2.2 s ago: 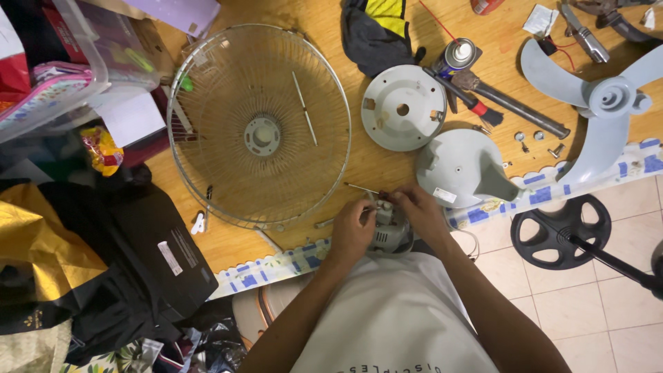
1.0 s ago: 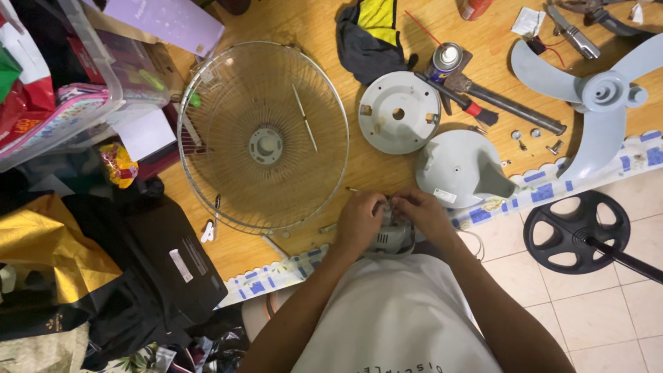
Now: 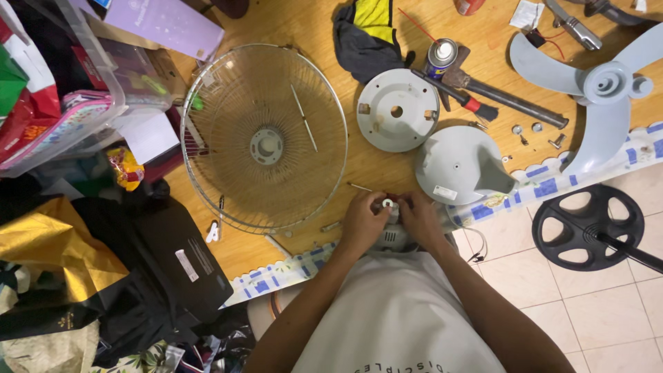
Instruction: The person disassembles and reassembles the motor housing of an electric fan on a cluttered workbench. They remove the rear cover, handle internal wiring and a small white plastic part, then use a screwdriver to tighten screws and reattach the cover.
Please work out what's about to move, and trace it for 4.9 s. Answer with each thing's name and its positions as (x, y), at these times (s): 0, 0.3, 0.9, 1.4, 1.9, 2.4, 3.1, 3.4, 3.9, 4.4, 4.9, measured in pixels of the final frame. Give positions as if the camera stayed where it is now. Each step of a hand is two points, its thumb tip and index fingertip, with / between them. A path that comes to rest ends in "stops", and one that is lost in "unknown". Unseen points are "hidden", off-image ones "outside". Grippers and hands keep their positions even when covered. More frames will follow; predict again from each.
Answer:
grey fan motor assembly: (393, 228) (389, 229) (381, 233) (370, 242) (372, 257) (380, 251) (379, 250) (372, 244) (378, 257) (376, 260) (376, 263)
small white plastic cam with link arm: (388, 204) (384, 206) (376, 218) (367, 241) (368, 260) (371, 256) (376, 251) (370, 249) (376, 263) (367, 263) (366, 265)
left hand: (389, 208)/(382, 197) (385, 209)/(379, 200) (376, 224)/(374, 214) (363, 253)/(362, 243) (362, 272)/(361, 263) (373, 273)/(369, 261) (377, 264)/(373, 255) (375, 266)/(371, 256) (371, 279)/(370, 272) (360, 278)/(360, 271) (358, 277)/(357, 270)
right hand: (401, 203)/(402, 200) (400, 201)/(403, 200) (392, 211)/(396, 206) (382, 243)/(384, 233) (381, 260)/(382, 250) (394, 258)/(393, 247) (394, 252)/(393, 241) (389, 251)/(388, 243) (394, 261)/(394, 252) (407, 262)/(403, 250) (391, 272)/(388, 263)

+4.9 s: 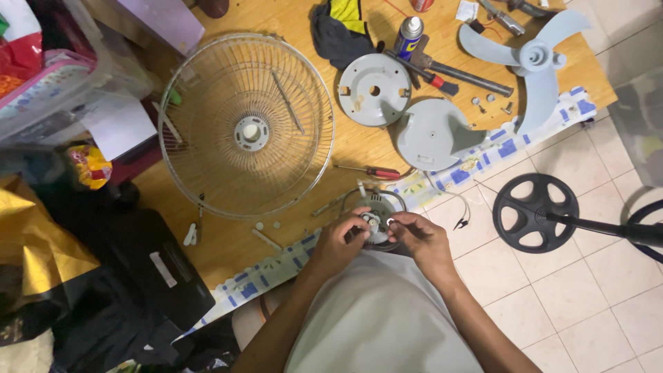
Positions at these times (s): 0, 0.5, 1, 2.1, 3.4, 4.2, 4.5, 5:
left hand: (366, 234)/(364, 228) (366, 236)/(364, 228) (368, 235)/(366, 227) (365, 230)/(365, 223) (366, 227)/(368, 220) stops
right hand: (396, 227)/(391, 220) (381, 233)/(382, 222) (378, 231)/(380, 219) (380, 232)/(381, 220) (377, 230)/(381, 225) (385, 230)/(381, 217) (387, 227)/(380, 217) (380, 230)/(378, 219)

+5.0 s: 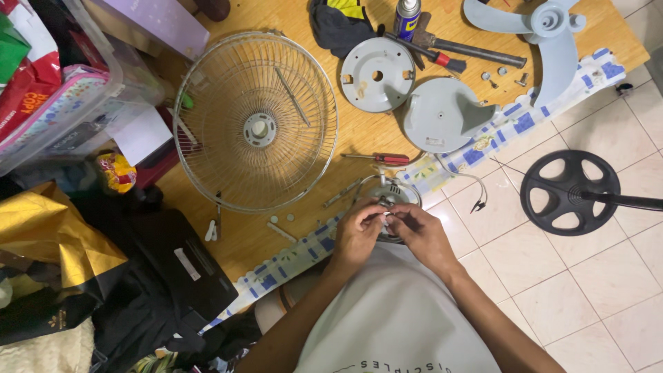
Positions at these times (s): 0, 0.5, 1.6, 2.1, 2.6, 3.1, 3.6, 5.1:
small white plastic cam with link arm: (385, 214) (382, 214) (374, 222) (364, 215) stops
left hand: (382, 217)/(382, 209) (379, 221)/(378, 214) (368, 219)/(373, 212) (359, 214)/(368, 202) (359, 202)/(372, 204) stops
right hand: (393, 223)/(391, 212) (400, 216)/(395, 214) (402, 214)/(402, 213) (404, 209)/(404, 207) stops

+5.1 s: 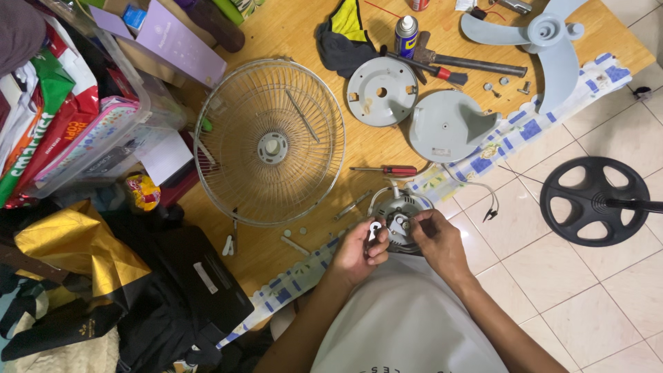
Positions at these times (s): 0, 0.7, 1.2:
small white plastic cam with link arm: (374, 228) (385, 224) (392, 225)
left hand: (369, 220)/(380, 225) (384, 230)/(387, 217) (390, 234)/(390, 219)

